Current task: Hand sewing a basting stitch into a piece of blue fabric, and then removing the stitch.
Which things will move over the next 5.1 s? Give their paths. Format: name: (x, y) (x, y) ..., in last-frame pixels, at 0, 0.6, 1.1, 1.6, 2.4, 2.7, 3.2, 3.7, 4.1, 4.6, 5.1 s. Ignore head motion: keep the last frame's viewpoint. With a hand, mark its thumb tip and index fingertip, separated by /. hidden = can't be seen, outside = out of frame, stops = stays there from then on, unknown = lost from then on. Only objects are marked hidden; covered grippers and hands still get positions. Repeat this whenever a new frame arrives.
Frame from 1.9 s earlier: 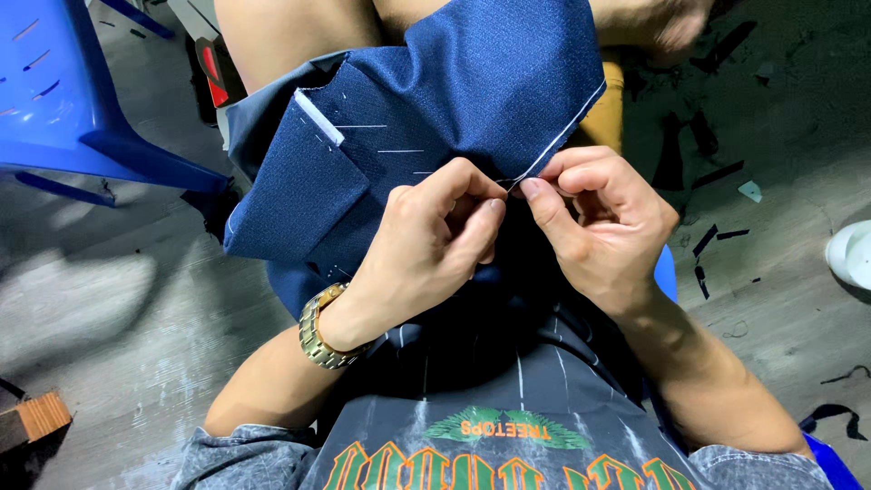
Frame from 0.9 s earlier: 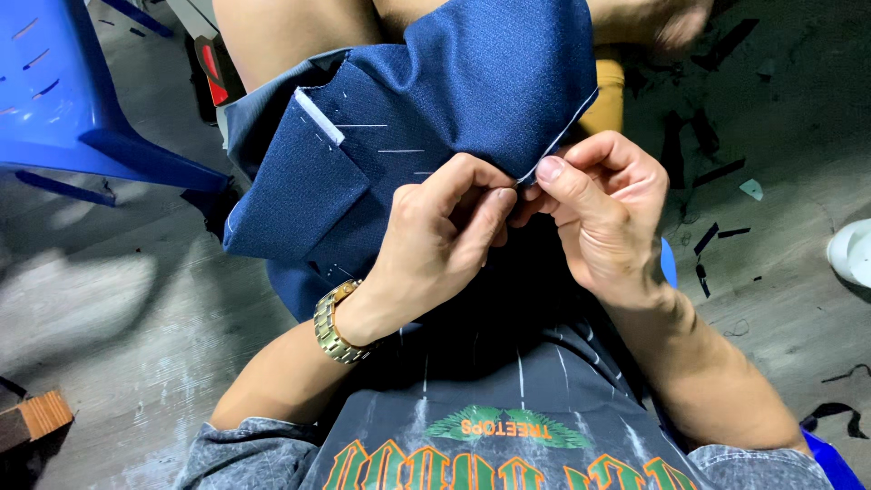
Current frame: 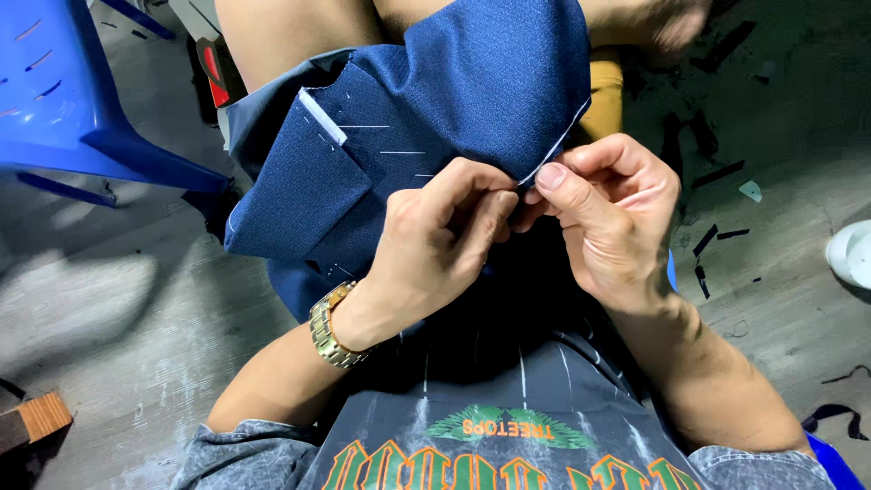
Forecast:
sewing needle with white thread: (521, 185) (533, 183) (456, 227) (383, 177) (515, 189) (515, 188) (516, 187) (519, 186) (520, 186) (529, 184) (482, 218)
left hand: (507, 197)/(509, 201) (503, 200)/(517, 206) (402, 217)/(413, 195) (284, 209)/(276, 203) (506, 203)/(506, 212) (505, 203)/(505, 213) (507, 196)/(504, 207) (503, 200)/(509, 201) (506, 201)/(508, 200) (519, 203)/(519, 190) (434, 198)/(429, 191)
right hand: (546, 175)/(570, 174) (523, 199)/(552, 230) (525, 190)/(558, 221) (522, 186)/(554, 207) (532, 182)/(555, 202) (531, 182)/(555, 203) (527, 189)/(556, 212) (546, 169)/(565, 173) (544, 174)/(563, 174) (537, 187)/(565, 192) (534, 197)/(569, 198)

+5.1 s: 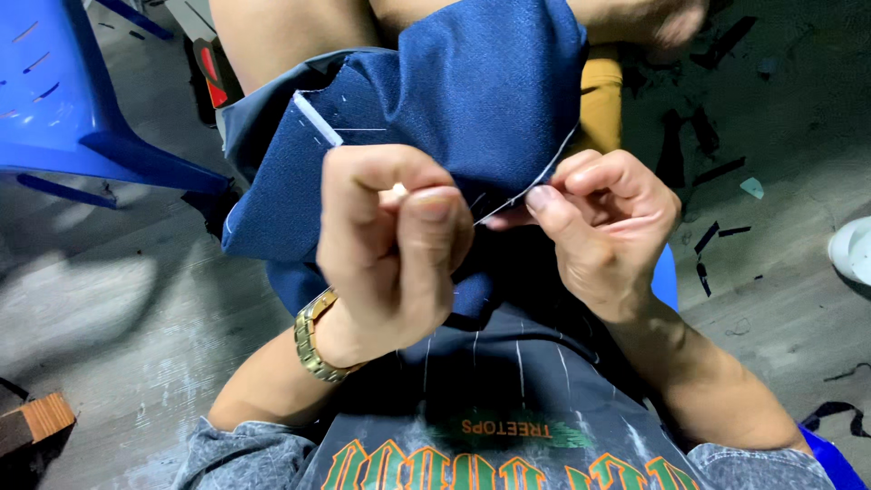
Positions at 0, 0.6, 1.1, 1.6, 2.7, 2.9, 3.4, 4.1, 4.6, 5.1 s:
sewing needle with white thread: (479, 219) (398, 214) (514, 197) (515, 194) (522, 187) (521, 188) (522, 196) (540, 182) (462, 247) (489, 204)
left hand: (430, 199)/(426, 192) (271, 216)/(263, 195) (503, 217)/(501, 221) (506, 209)/(504, 216) (505, 200)/(509, 204) (506, 200)/(508, 206) (500, 199)/(503, 201) (523, 190)/(530, 191) (403, 247)/(393, 244) (453, 190)/(458, 169)
right hand: (533, 196)/(568, 197) (528, 193)/(557, 205) (531, 185)/(555, 204) (531, 183)/(551, 207) (550, 167)/(569, 175) (548, 169)/(566, 178) (543, 178)/(572, 177) (533, 191)/(565, 222) (535, 184)/(576, 205) (536, 182)/(564, 198)

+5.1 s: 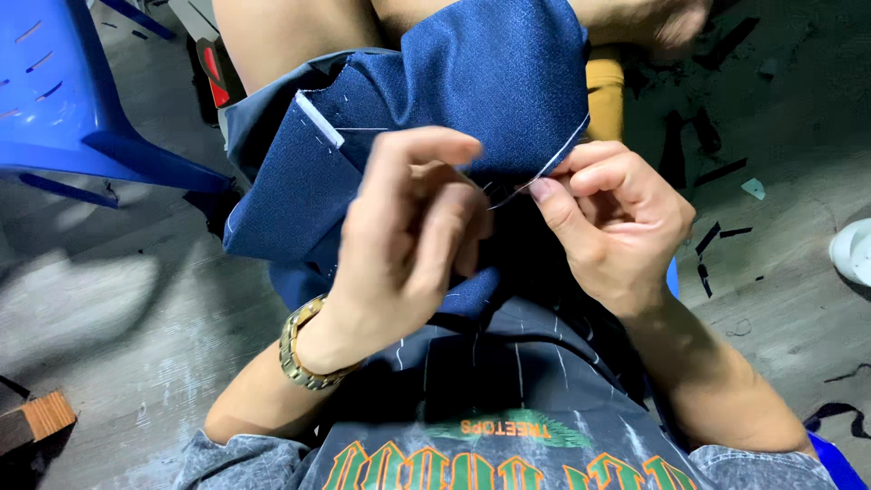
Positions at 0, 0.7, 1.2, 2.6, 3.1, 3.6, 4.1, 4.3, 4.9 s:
blue fabric piece: (429, 116) (431, 126) (431, 125) (432, 128) (427, 120) (433, 127) (481, 122) (489, 122) (481, 86)
sewing needle with white thread: (495, 206) (525, 190) (528, 185) (527, 190) (563, 173) (494, 231) (488, 122) (494, 122) (506, 57)
left hand: (459, 191)/(464, 170) (516, 206)/(512, 215) (522, 193)/(516, 209) (505, 208)/(514, 202) (530, 188)/(544, 191) (431, 225)/(422, 237) (411, 43)/(417, 56) (428, 32)/(431, 46) outside/(439, 6)
right hand: (540, 183)/(569, 199) (542, 181)/(564, 212) (536, 188)/(559, 216) (559, 174)/(586, 186) (549, 189)/(580, 221) (556, 177)/(592, 186) (633, 112)/(583, 68) (625, 101)/(537, 109) (751, 15)/outside

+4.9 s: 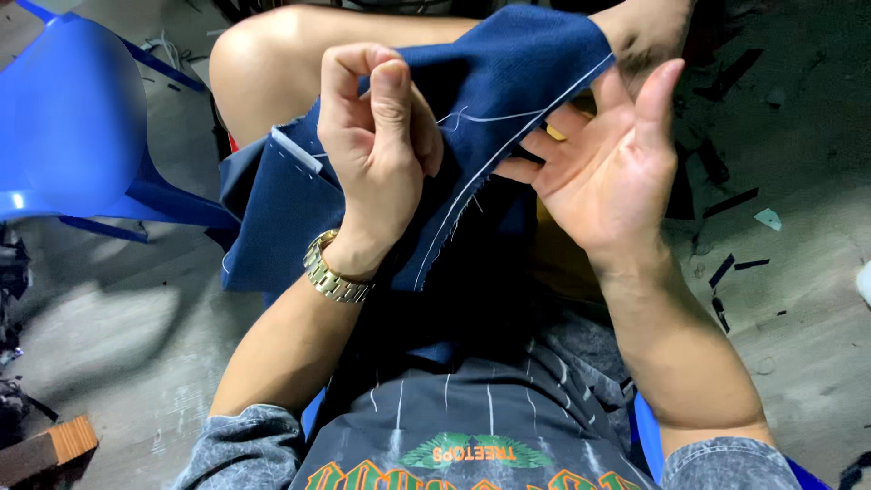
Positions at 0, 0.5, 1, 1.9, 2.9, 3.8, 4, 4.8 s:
blue fabric piece: (452, 136) (429, 116) (425, 124) (425, 126) (421, 128) (419, 133) (437, 118) (470, 142)
sewing needle with white thread: (456, 117) (524, 145) (517, 153) (532, 157) (522, 166) (507, 191) (492, 149) (469, 101)
left hand: (390, 71)/(397, 79) (508, 159)/(509, 167) (505, 169)/(500, 177) (518, 166)/(515, 176) (508, 176)/(507, 175) (480, 216)/(480, 197) (416, 134)/(410, 134) (464, 120)/(466, 121)
right hand: (673, 75)/(567, 29) (531, 146)/(559, 62) (519, 147)/(553, 77) (555, 136)/(572, 112) (535, 154)/(567, 140) (547, 140)/(571, 147) (542, 146)/(565, 144) (531, 144)/(559, 136)

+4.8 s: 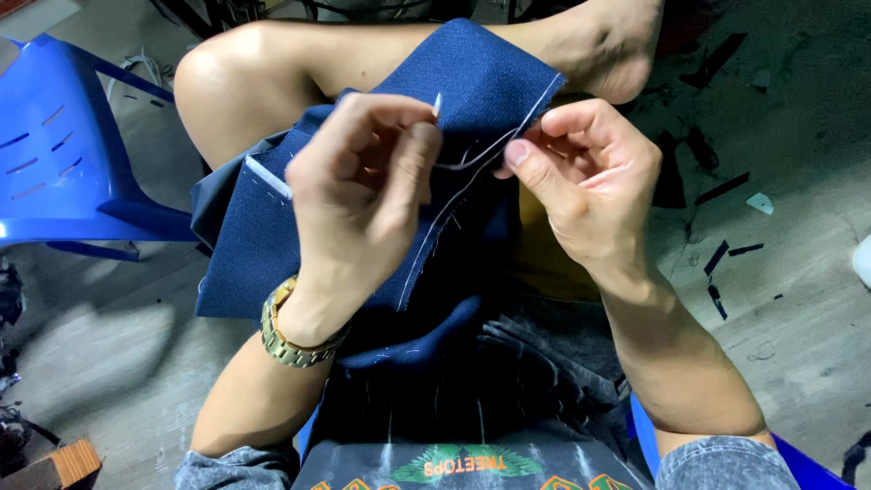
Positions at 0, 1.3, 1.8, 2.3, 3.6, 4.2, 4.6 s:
blue fabric piece: (446, 147) (390, 143) (384, 140) (389, 141) (380, 147) stops
sewing needle with white thread: (438, 109) (498, 167) (491, 170) (487, 180) (475, 188) (478, 188) (483, 184)
left hand: (434, 128)/(437, 129) (485, 180)/(488, 185) (473, 184)/(472, 184) (467, 201)/(464, 187) (462, 204)/(467, 209) (466, 203)/(469, 209) (469, 199)/(475, 201)
right hand: (508, 146)/(536, 136) (519, 152)/(543, 146) (511, 161)/(542, 152) (509, 167)/(536, 169) (495, 174)/(516, 173) (496, 177)/(521, 184) (500, 167)/(525, 163)

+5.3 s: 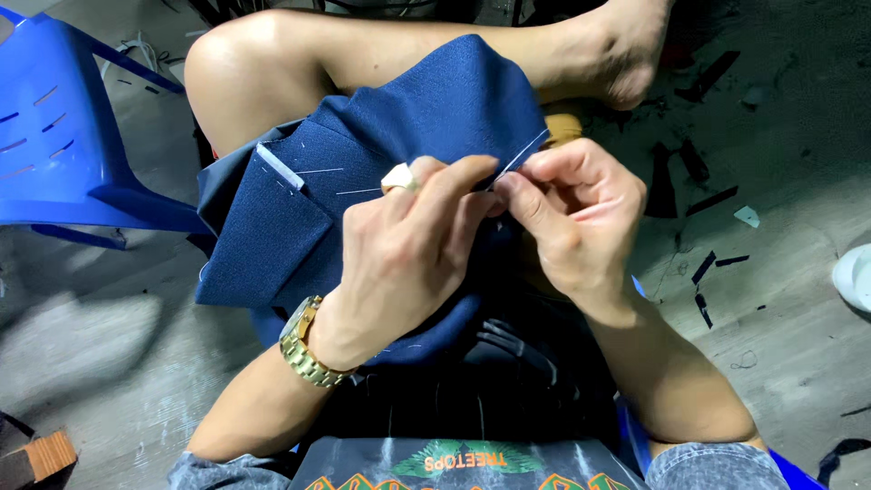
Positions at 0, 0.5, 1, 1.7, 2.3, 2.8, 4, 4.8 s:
sewing needle with white thread: (493, 186) (510, 172) (487, 188) (484, 177) (495, 179) (479, 183) (469, 177) (485, 189)
left hand: (481, 190)/(486, 177) (488, 186)/(502, 182) (464, 195)/(460, 190) (456, 175)/(472, 172) (469, 187)/(482, 189) (452, 180)/(460, 181) (455, 195)/(460, 193) (471, 210)/(476, 208)
right hand: (505, 176)/(529, 178) (507, 182)/(525, 197) (508, 177)/(539, 182) (508, 170)/(533, 174) (514, 169)/(535, 172) (511, 165)/(537, 165) (499, 186)/(521, 174) (502, 182)/(528, 183)

